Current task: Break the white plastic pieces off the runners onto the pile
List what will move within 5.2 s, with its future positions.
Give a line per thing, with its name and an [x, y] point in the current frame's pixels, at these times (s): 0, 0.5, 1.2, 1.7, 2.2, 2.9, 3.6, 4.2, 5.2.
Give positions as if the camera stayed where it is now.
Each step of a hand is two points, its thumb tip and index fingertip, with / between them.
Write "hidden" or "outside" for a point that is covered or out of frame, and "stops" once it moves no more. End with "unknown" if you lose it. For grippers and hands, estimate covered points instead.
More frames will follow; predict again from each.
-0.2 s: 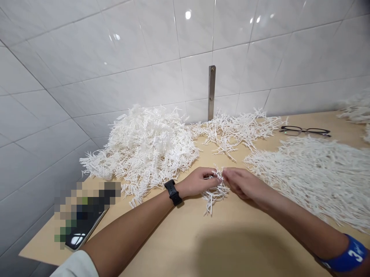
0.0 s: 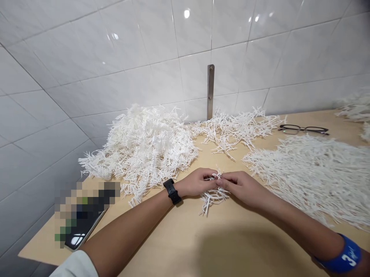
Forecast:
white plastic branched runner: [214, 192] [214, 194] [215, 188] [214, 193] [211, 185] [210, 188] [212, 189] [211, 184] [226, 182]
left hand: [229, 184]/[222, 187] [226, 185]/[222, 189] [223, 172]/[217, 177] [226, 182]/[218, 185] [217, 167]/[214, 171] [219, 172]/[217, 175] [222, 171]/[217, 176] [216, 161]/[212, 167] [222, 166]/[219, 173]
right hand: [218, 182]/[232, 191] [224, 179]/[235, 191] [231, 163]/[237, 174] [217, 182]/[235, 192] [241, 162]/[241, 166] [219, 175]/[233, 191] [220, 170]/[225, 190] [250, 153]/[255, 164] [226, 164]/[226, 168]

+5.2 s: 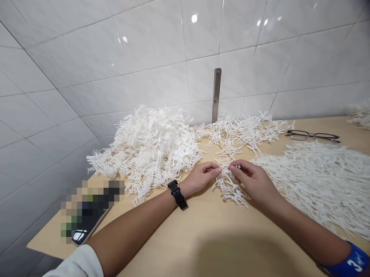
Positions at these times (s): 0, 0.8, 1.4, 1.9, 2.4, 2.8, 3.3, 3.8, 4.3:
white plastic branched runner: [230, 185] [232, 194] [221, 196] [221, 199] [222, 196] [218, 197] [215, 197] [216, 193] [223, 194]
left hand: [227, 169]/[223, 176] [231, 177]/[227, 180] [233, 180]/[223, 186] [234, 186]/[225, 195] [229, 175]/[220, 188] [228, 176]/[219, 187] [221, 171]/[222, 183] [217, 160]/[216, 173] [225, 167]/[234, 171]
right hand: [231, 167]/[230, 172] [224, 173]/[233, 178] [222, 184]/[227, 192] [223, 188]/[235, 197] [223, 183]/[234, 196] [222, 183]/[227, 200] [229, 180]/[240, 197] [282, 156]/[278, 149] [219, 178]/[221, 189]

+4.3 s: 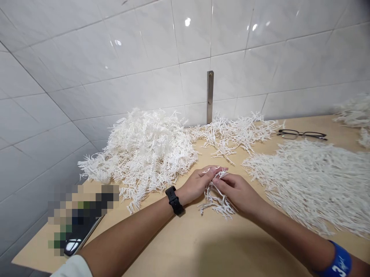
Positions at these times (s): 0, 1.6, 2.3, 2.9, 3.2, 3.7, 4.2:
white plastic branched runner: [217, 195] [216, 190] [217, 199] [207, 202] [210, 201] [211, 205] [211, 174]
left hand: [219, 168]/[228, 171] [212, 164]/[209, 170] [225, 180]/[218, 188] [219, 177]/[222, 184] [221, 173]/[216, 183] [222, 179]/[215, 189] [208, 133]/[212, 142]

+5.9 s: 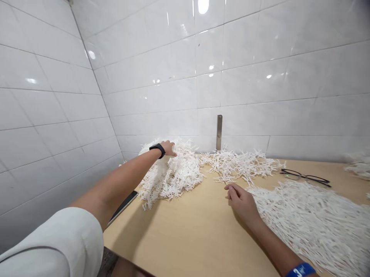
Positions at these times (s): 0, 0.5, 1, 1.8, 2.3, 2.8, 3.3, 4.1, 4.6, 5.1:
white plastic runner with tufts of pieces: [172, 160] [163, 151] [162, 136] [224, 185] [194, 192] [189, 204] [209, 235] [190, 221] [188, 224] [208, 211]
left hand: [182, 155]/[179, 145] [174, 129]/[172, 130] [167, 107]/[167, 111] [210, 154]/[214, 160] [165, 164]/[169, 170] [147, 199]/[141, 214] [207, 221]/[204, 204] [168, 217]/[173, 216] [159, 227]/[157, 226] [202, 235]/[201, 219]
right hand: [231, 188]/[228, 191] [233, 188]/[230, 191] [231, 190]/[229, 194] [227, 191]/[224, 189] [224, 191]/[227, 200] [220, 197]/[231, 208] [215, 205]/[226, 215] [221, 202]/[226, 212] [224, 197]/[226, 207] unknown

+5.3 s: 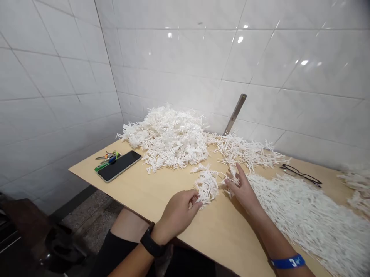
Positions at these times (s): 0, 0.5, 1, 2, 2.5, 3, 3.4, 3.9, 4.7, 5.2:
white plastic runner with tufts of pieces: [212, 184] [211, 187] [213, 191] [212, 197] [211, 197] [208, 195] [210, 197] [210, 197] [204, 192] [206, 193]
left hand: [204, 201]/[203, 201] [202, 201]/[204, 203] [206, 205]/[204, 208] [202, 204]/[201, 210] [200, 199]/[200, 203] [201, 200]/[200, 204] [203, 207]/[202, 212] [203, 206]/[201, 211] [200, 197]/[196, 202] [201, 201]/[198, 202]
right hand: [228, 176]/[238, 162] [211, 213]/[210, 215] [207, 215]/[208, 220] [205, 219]/[210, 241] [205, 225]/[212, 250] unknown

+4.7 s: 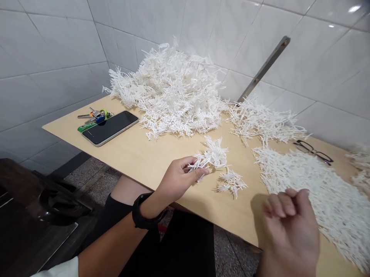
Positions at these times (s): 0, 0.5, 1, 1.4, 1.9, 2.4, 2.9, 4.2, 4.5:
left hand: [212, 169]/[204, 173] [213, 174]/[207, 174] [204, 159]/[197, 168] [210, 166]/[204, 173] [214, 174]/[202, 182] [209, 164]/[203, 172] [215, 172]/[210, 176] [199, 166]/[203, 159] [198, 165]/[199, 147]
right hand: [303, 188]/[295, 195] [207, 185]/[210, 205] [199, 208]/[203, 230] [274, 192]/[271, 182] [206, 190]/[209, 211] [208, 209]/[203, 225] [236, 189]/[230, 197] [218, 188]/[219, 180] [221, 189]/[223, 195]

